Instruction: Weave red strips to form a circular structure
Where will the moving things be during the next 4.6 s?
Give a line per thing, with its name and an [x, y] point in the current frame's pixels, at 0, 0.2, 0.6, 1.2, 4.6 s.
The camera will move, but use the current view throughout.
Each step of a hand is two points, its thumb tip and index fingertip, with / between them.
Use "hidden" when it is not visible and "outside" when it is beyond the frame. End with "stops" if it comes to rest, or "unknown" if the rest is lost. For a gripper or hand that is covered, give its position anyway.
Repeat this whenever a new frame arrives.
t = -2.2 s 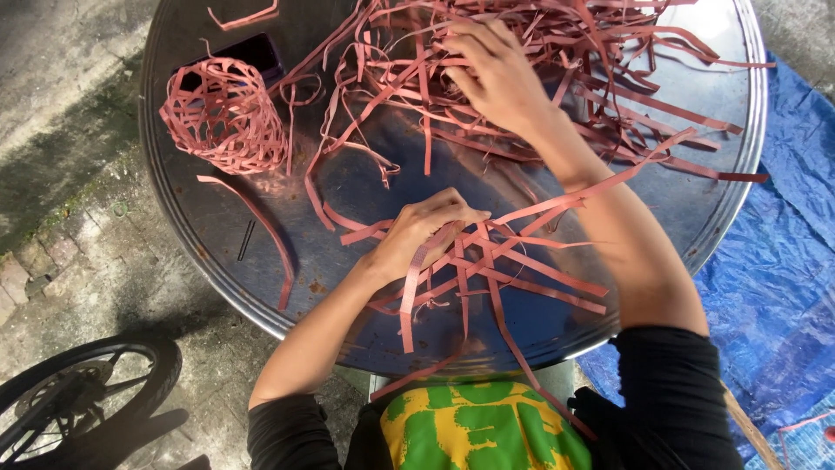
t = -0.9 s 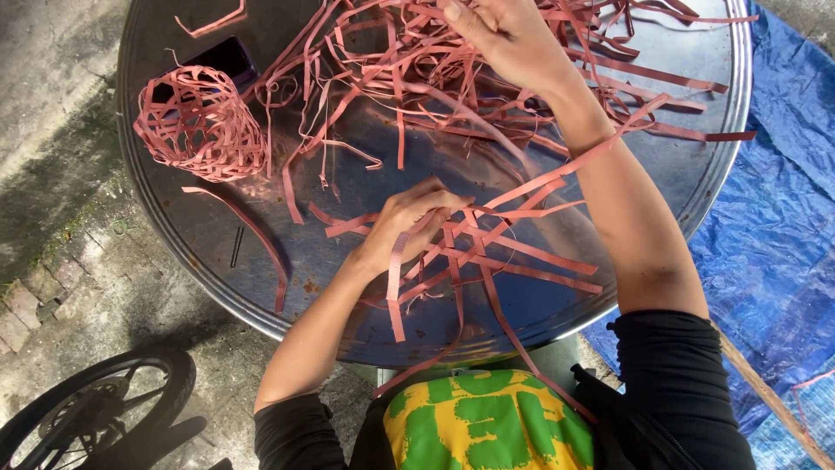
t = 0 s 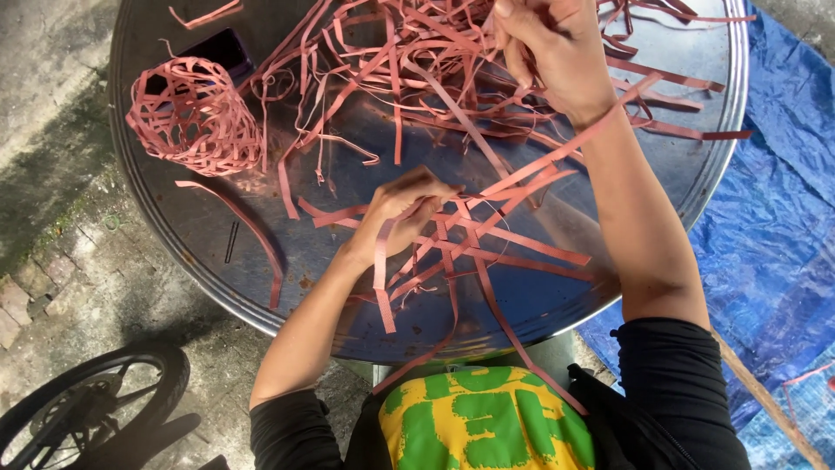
woven red strip lattice: [455, 232] [458, 231] [457, 232] [453, 234] [435, 211]
left hand: [442, 195]/[457, 195] [443, 194]/[460, 195] [445, 201]/[463, 196] [448, 204]/[468, 192] [433, 152]/[429, 171]
right hand: [502, 3]/[488, 12] [535, 1]/[520, 38] [557, 46]/[545, 53] [490, 65]/[485, 33] [580, 35]/[588, 51]

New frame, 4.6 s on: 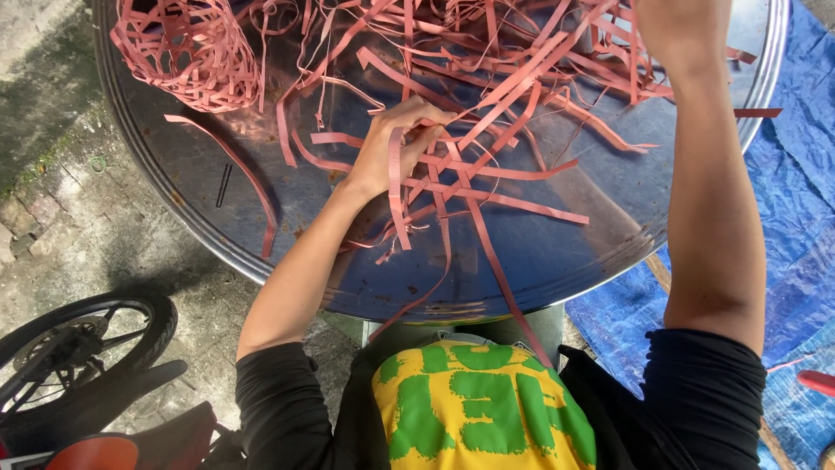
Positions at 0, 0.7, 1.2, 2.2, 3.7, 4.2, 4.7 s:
woven red strip lattice: [447, 174] [441, 176] [443, 178] [444, 181] [454, 187] [471, 180] [478, 179]
left hand: [452, 107]/[446, 130] [432, 120]/[433, 115] [437, 143]/[420, 90] [398, 215]/[403, 213] [440, 221]/[432, 219] [471, 200]/[468, 195] [474, 208]/[471, 205]
right hand: outside/[631, 10] outside [479, 189]/[477, 190] [453, 218]/[453, 226] [455, 212]/[455, 219] [478, 199]/[477, 192] [485, 201]/[483, 198]

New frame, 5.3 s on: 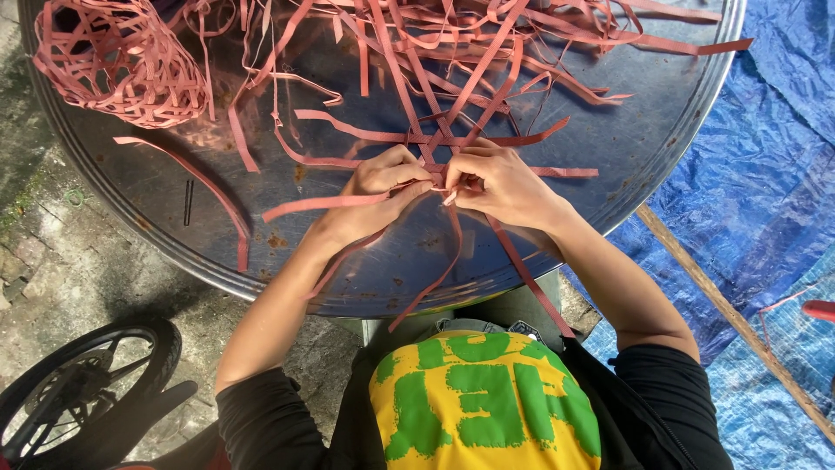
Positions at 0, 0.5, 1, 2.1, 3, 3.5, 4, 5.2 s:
left hand: [430, 183]/[431, 187] [427, 181]/[434, 187] [434, 194]/[438, 195] [433, 184]/[445, 190] [431, 184]/[438, 190] [443, 189]/[441, 192] [436, 188]/[437, 196] [428, 174]/[426, 167]

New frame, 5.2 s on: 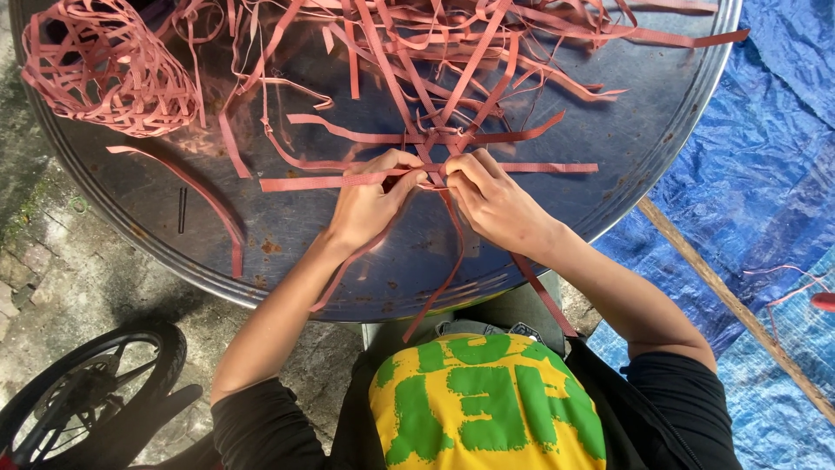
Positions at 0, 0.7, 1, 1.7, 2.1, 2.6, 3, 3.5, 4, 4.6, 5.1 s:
woven red strip lattice: [438, 155] [442, 154] [442, 154] [445, 154] [444, 152] [442, 151] [437, 154] [410, 160] [419, 129] [431, 131] [433, 142]
left hand: [423, 175]/[421, 168] [432, 191]/[434, 191] [438, 192]/[440, 187] [426, 187]/[427, 185] [427, 189]/[430, 186] [419, 197]/[428, 179] [348, 186]/[370, 163] [405, 213]/[383, 164] [403, 142]/[353, 96] [409, 137]/[421, 117] [418, 142]/[429, 140]
right hand: [453, 182]/[457, 193] [455, 184]/[460, 198] [457, 183]/[460, 195] [453, 186]/[459, 199] [452, 184]/[456, 197] [451, 182]/[459, 192] [450, 177]/[456, 178] [435, 182]/[435, 179] [439, 129]/[437, 136] [441, 122]/[435, 129] [428, 142]/[432, 138]

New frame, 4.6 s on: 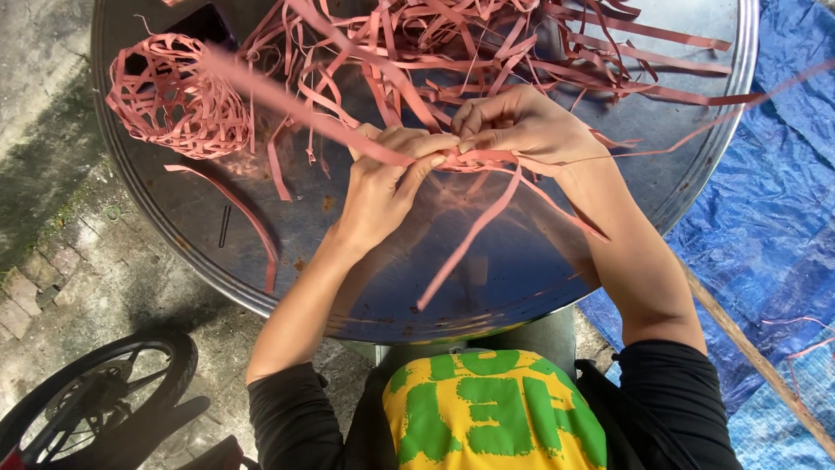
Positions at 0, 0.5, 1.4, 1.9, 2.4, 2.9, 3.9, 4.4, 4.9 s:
woven red strip lattice: [457, 154] [458, 163] [440, 153] [437, 154] [441, 153] [443, 158] [456, 164] [447, 151] [451, 158]
left hand: [437, 158]/[449, 141] [444, 163]/[454, 162] [425, 154]/[428, 157] [428, 158]/[431, 160] [426, 169]/[426, 131] [440, 165]/[445, 147] [444, 169]/[443, 162] [449, 223]/[467, 191] [439, 169]/[449, 153]
right hand: [466, 146]/[459, 153] [453, 163]/[457, 160] [449, 162]/[441, 145] [449, 162]/[453, 157] [458, 159]/[458, 154] [454, 165]/[451, 162] [456, 165]/[455, 174] [465, 135]/[458, 140] [453, 155]/[454, 161]

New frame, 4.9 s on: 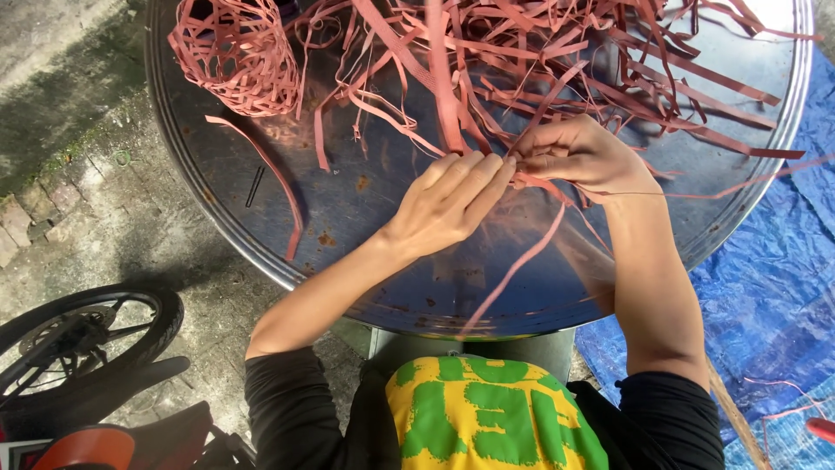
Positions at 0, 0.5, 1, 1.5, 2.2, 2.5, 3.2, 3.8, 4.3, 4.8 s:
woven red strip lattice: [509, 170] [494, 152] [496, 107] [518, 202] [508, 213] [505, 213] [510, 211] [509, 212] [509, 211] [514, 200]
left hand: [498, 179]/[511, 164] [470, 177]/[488, 156] [504, 83]/[498, 81] [514, 174]/[501, 171] [499, 201]/[501, 197] [498, 202]/[499, 197] [474, 201]/[496, 200] [488, 205]/[502, 199] [495, 232]/[503, 202] [485, 213]/[506, 198]
right hand: [510, 167]/[510, 174] [516, 154]/[501, 150] outside [530, 218]/[544, 196] [498, 218]/[520, 182] [484, 221]/[511, 181] [527, 228]/[534, 212] [524, 202]/[525, 202] [528, 199]/[524, 196] [534, 188]/[531, 192]

